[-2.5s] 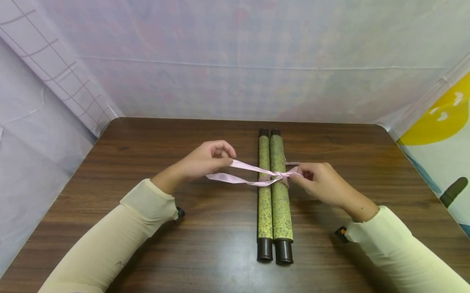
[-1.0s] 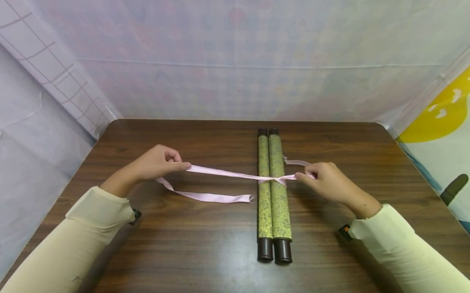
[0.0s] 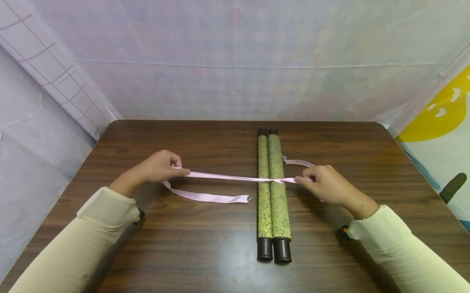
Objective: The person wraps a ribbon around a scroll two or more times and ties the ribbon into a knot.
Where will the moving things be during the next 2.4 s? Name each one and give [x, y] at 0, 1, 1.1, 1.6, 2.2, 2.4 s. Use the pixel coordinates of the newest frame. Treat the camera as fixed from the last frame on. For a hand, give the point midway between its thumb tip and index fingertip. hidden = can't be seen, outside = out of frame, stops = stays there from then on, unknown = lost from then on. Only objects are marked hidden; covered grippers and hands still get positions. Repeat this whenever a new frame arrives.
left hand: [182, 174] [238, 178] [243, 180] [243, 191] [251, 186] [255, 187]
right hand: [301, 183] [305, 169] [306, 167] [310, 170] [310, 155] [304, 147]

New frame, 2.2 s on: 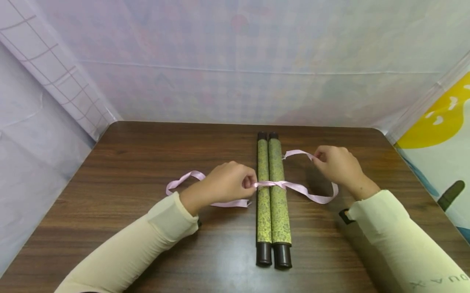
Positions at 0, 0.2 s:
right hand: [309, 159] [305, 151]

